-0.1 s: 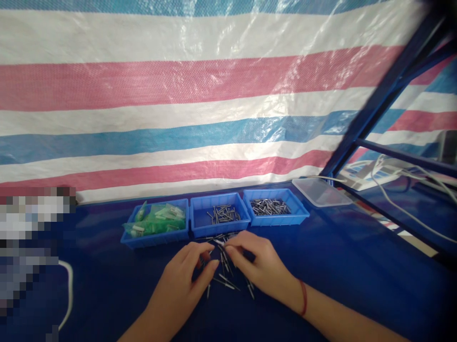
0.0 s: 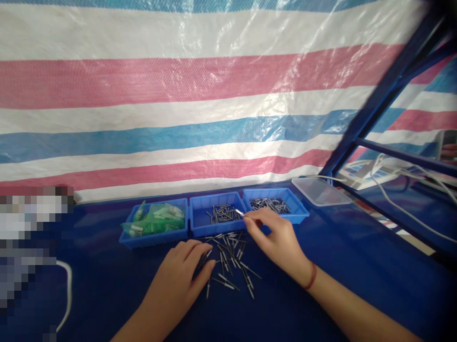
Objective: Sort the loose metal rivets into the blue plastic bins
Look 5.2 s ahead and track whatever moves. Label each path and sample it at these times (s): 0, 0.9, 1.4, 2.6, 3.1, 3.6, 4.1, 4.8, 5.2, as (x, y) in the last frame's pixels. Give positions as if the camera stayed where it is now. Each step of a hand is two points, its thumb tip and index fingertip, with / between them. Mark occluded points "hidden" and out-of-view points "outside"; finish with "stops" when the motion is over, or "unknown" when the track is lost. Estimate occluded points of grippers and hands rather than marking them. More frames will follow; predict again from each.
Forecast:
metal rivet: hidden (212, 259) (222, 260) (255, 207) hidden hidden hidden hidden hidden
metal rivet: hidden hidden hidden (211, 268) (215, 268) (219, 263) (219, 262) (222, 259) (247, 213)
left hand: (210, 263)/(213, 251) (204, 258)/(210, 261) (217, 265)/(219, 269) (212, 281)/(213, 256) (210, 267)/(214, 269) (217, 267)/(218, 263) (217, 264)/(218, 265) (216, 261)/(219, 262) (217, 279)/(222, 262)
right hand: (248, 222)/(245, 225) (228, 260)/(225, 260) (227, 257)/(225, 261) (255, 211)/(255, 208) (233, 244)/(227, 244) (224, 263)/(221, 270) (221, 271)/(221, 282) (224, 263)/(224, 269) (256, 217)/(254, 220)

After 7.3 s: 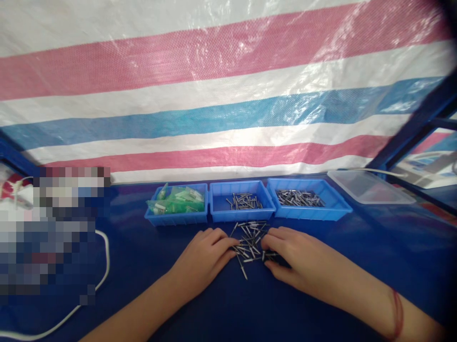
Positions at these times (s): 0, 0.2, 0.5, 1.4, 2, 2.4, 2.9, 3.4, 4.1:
left hand: (234, 253)/(240, 245) (235, 255)/(241, 247) (240, 261)/(243, 244) (238, 249)/(241, 252) (237, 249)/(243, 248) (238, 251)/(242, 248) (247, 285)/(246, 237) (244, 265)/(247, 239) (256, 264)/(260, 238)
right hand: (271, 260)/(267, 260) (268, 253)/(264, 261) (256, 243)/(245, 244) (244, 253)/(241, 264) (245, 251)/(247, 258) (254, 248)/(252, 253) (291, 195)/(291, 193) (271, 279)/(279, 271) (266, 255)/(257, 253)

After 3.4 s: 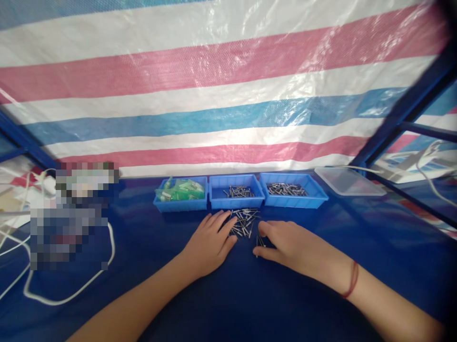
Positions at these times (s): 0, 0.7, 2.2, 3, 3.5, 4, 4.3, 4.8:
left hand: (236, 239)/(240, 221) (246, 239)/(250, 219) (237, 220)/(238, 221) (242, 227)/(244, 217) (245, 229)/(247, 218) (242, 231)/(246, 227) (246, 240)/(244, 232) (237, 234)/(241, 232)
right hand: (257, 250)/(263, 244) (254, 233)/(247, 232) (248, 216)/(243, 218) unknown

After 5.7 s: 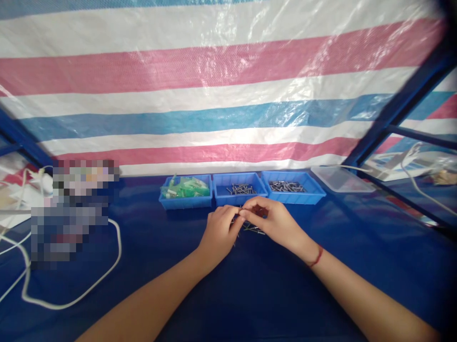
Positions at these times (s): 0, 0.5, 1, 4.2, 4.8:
metal rivet: (240, 210) (244, 206) (284, 182) hidden hidden
left hand: (244, 217)/(244, 217) (241, 213)/(242, 213) (251, 222)/(252, 214) (247, 225)/(247, 227) (244, 212)/(246, 212)
right hand: (242, 212)/(243, 214) (249, 205)/(246, 209) (284, 179)/(282, 183) (248, 218)/(236, 223) (246, 219)/(246, 214)

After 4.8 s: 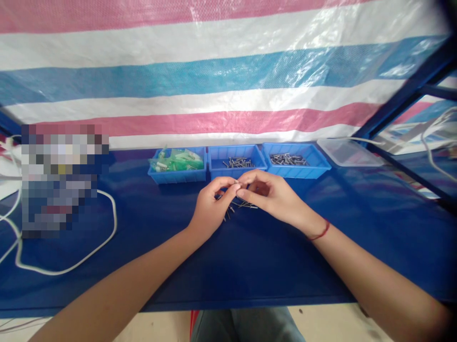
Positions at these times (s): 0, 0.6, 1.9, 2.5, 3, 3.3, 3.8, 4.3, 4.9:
metal rivet: hidden hidden hidden (238, 198) (237, 187) (235, 186) (235, 183) (239, 179) hidden
left hand: (238, 186)/(239, 186) (234, 185)/(237, 184) (241, 201)/(238, 203) (236, 198)/(235, 201) (237, 189)/(235, 191) (232, 184)/(233, 186) (231, 183)/(233, 184) (232, 183)/(235, 183) (232, 200)/(230, 201)
right hand: (239, 193)/(239, 187) (239, 192)/(238, 192) (250, 195)/(248, 200) (243, 201)/(241, 203) (239, 191)/(236, 196) (239, 190)/(234, 194) (240, 189)/(236, 196) (246, 180)/(244, 184) (278, 158)/(277, 151)

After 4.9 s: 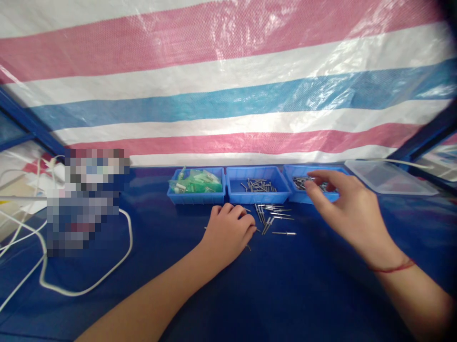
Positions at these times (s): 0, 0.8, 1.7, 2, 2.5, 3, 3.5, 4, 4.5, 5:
left hand: (255, 228)/(252, 228) (259, 219)/(263, 219) (254, 212)/(254, 212) (254, 212)/(256, 216) (254, 211)/(257, 214) (256, 215)/(260, 212) (265, 236)/(265, 225) (263, 232)/(261, 235) (268, 241)/(271, 239) (260, 234)/(263, 234)
right hand: (308, 186)/(307, 177) (259, 226)/(259, 233) (263, 218)/(263, 223) (260, 224)/(259, 229) (259, 221)/(259, 227) (270, 209)/(268, 212) (321, 180)/(323, 180) (285, 202)/(282, 204) (268, 218)/(266, 225) (266, 219)/(265, 226)

